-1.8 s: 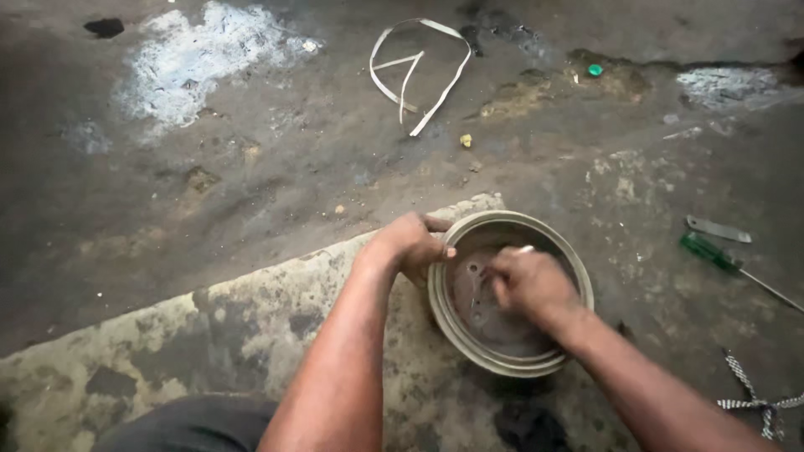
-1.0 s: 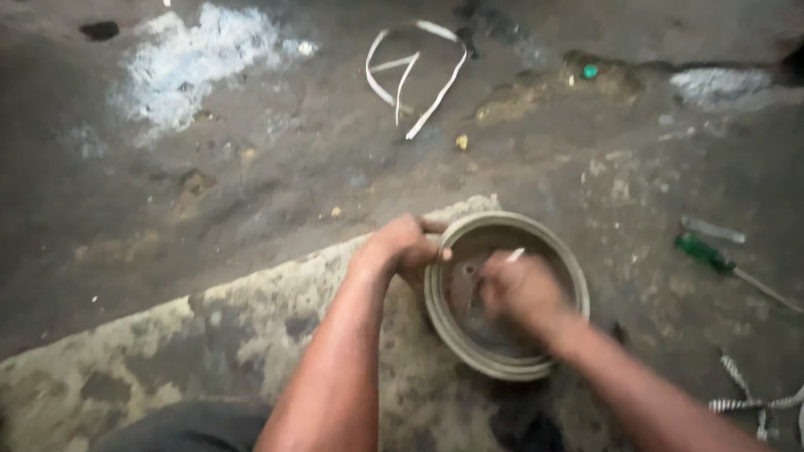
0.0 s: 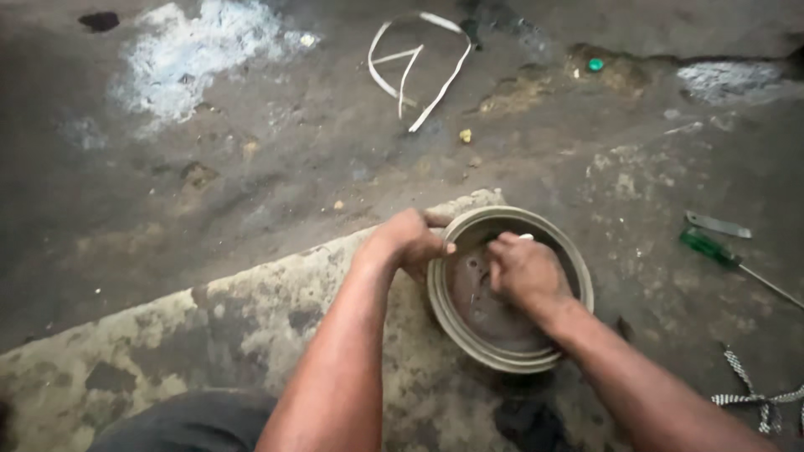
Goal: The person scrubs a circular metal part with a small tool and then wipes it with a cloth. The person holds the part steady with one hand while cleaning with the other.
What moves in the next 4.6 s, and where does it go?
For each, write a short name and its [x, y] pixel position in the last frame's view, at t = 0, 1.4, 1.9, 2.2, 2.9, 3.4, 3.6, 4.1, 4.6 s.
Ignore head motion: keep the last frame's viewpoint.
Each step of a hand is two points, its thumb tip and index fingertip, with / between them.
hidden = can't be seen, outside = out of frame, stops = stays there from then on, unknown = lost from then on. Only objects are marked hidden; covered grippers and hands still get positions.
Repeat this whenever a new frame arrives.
small dark piece of sandpaper: [504, 246] [470, 272] [470, 279] [481, 263] [509, 253] [514, 243] [503, 239] [478, 245] [465, 273]
left hand: [449, 252]/[453, 233] [452, 261]/[453, 230] [448, 259]/[449, 233] [447, 259]/[450, 231] [452, 291]/[432, 290] [451, 267]/[454, 221] [459, 267]/[457, 215] [456, 266]/[453, 213] [454, 263]/[453, 209]
right hand: [492, 259]/[493, 258] [473, 291]/[464, 282] [473, 299]/[462, 285] [475, 278]/[472, 280] [515, 262]/[509, 253] [512, 243]/[521, 235] [504, 237]/[510, 238] [476, 244]/[477, 238] [463, 275]/[455, 271]

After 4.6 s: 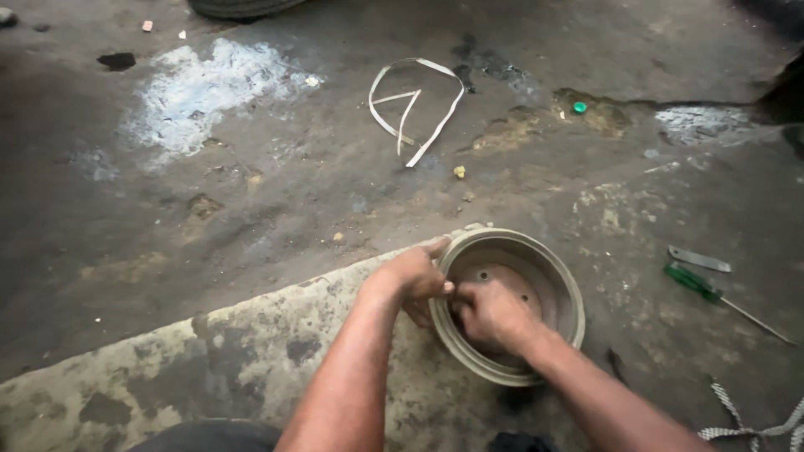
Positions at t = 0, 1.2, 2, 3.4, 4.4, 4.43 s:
small dark piece of sandpaper: [460, 301] [459, 278] [489, 278] [493, 289] [484, 297] [475, 302]
right hand: [458, 303]/[451, 299] [455, 289]/[453, 283] [488, 282]/[485, 272] [492, 297]/[487, 284] [484, 305]/[478, 290] [483, 305]/[477, 290]

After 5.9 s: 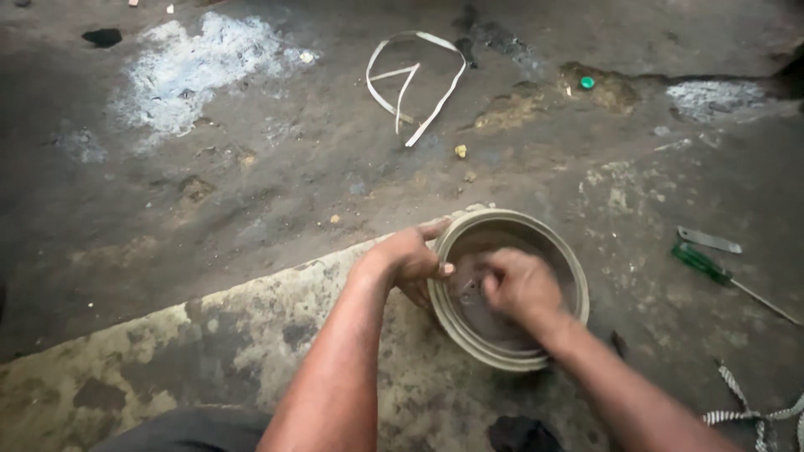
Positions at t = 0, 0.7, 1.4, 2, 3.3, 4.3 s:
small dark piece of sandpaper: [487, 269] [491, 268] [484, 272] [484, 262] [461, 287] [469, 286]
right hand: [485, 274]/[479, 260] [483, 274]/[482, 264] [480, 273]/[481, 262] [483, 266]/[479, 255] [472, 290]/[469, 285] [471, 293]/[471, 285]

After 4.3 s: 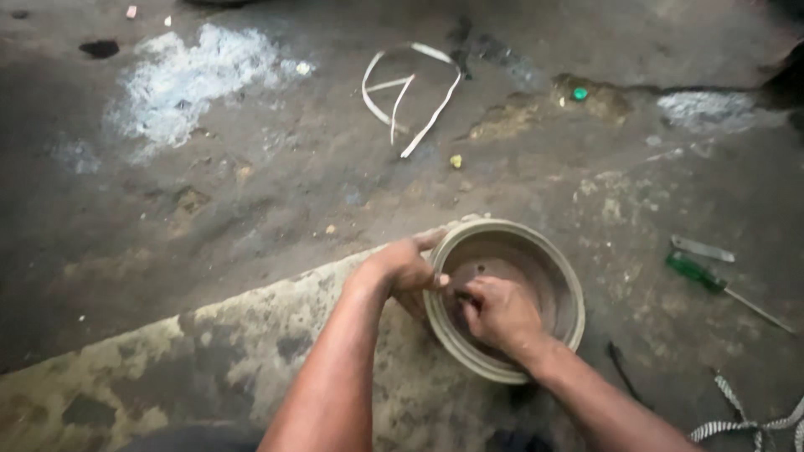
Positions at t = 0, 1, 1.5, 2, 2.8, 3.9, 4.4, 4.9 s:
round metal brake drum: [504, 301] [503, 304] [505, 306] [504, 302] [518, 271] [500, 279] [494, 315] [497, 312]
small dark piece of sandpaper: [465, 298] [462, 298] [462, 295] [458, 289] hidden hidden hidden [492, 265]
left hand: [448, 282]/[450, 232] [448, 289]/[448, 235] [448, 287]/[447, 238] [447, 284]/[448, 237] [452, 250]/[449, 231] [447, 243]/[445, 231] [455, 264]/[427, 250] [451, 260]/[446, 241]
right hand: [467, 305]/[466, 297] [463, 307]/[458, 295] [465, 304]/[456, 290] [454, 296]/[454, 287] [568, 285]/[585, 278] [546, 256]/[560, 262] [545, 264]/[595, 254] [485, 272]/[482, 261]

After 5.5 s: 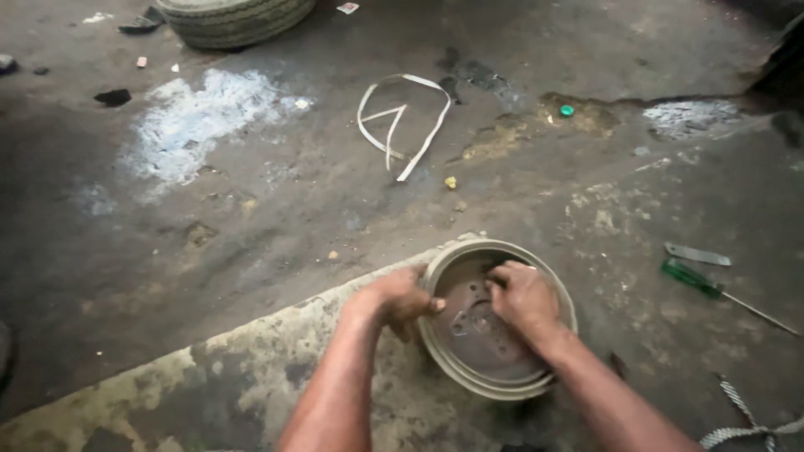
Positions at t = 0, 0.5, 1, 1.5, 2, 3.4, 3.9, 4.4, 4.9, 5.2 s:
small dark piece of sandpaper: [492, 279] [460, 302] [457, 306] [473, 298] [495, 283] [479, 322] [500, 293] [485, 281] [471, 322] [482, 306]
left hand: [446, 306]/[432, 271] [443, 302]/[440, 262] [441, 308]/[430, 254] [449, 306]/[446, 270] [442, 301]/[439, 292] [446, 301]/[443, 296] [446, 323]/[439, 280] [450, 304]/[451, 270] [448, 304]/[454, 262] [449, 303]/[454, 272]
right hand: [483, 291]/[478, 285] [461, 319]/[454, 311] [461, 302]/[459, 294] [474, 299]/[471, 291] [491, 279]/[501, 278] [467, 348]/[466, 335] [494, 309]/[486, 289] [473, 287]/[471, 283] [474, 314]/[474, 304] [478, 310]/[480, 298]

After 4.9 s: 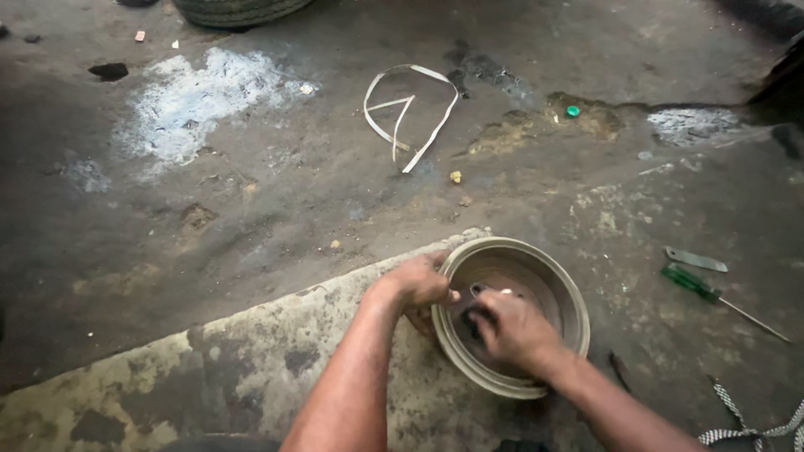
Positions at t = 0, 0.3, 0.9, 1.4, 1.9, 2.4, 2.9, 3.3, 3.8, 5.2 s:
small dark piece of sandpaper: [475, 316] [487, 301] [485, 298] [480, 296] [470, 301] [469, 300] [465, 295] [488, 272] [495, 279] [486, 316]
left hand: [456, 297]/[461, 256] [456, 296]/[461, 266] [455, 297]/[458, 265] [455, 294]/[454, 265] [459, 292]/[462, 266] [452, 265]/[459, 262] [453, 270]/[453, 273] [451, 272]/[455, 275] [457, 270]/[462, 274] [453, 272]/[457, 269]
right hand: [478, 308]/[479, 299] [483, 305]/[486, 293] [481, 302]/[483, 293] [482, 296]/[483, 287] [474, 293]/[476, 285] [475, 294]/[476, 284] [474, 291]/[468, 279] [475, 285]/[478, 268] [483, 290]/[486, 278] [486, 317]/[484, 307]

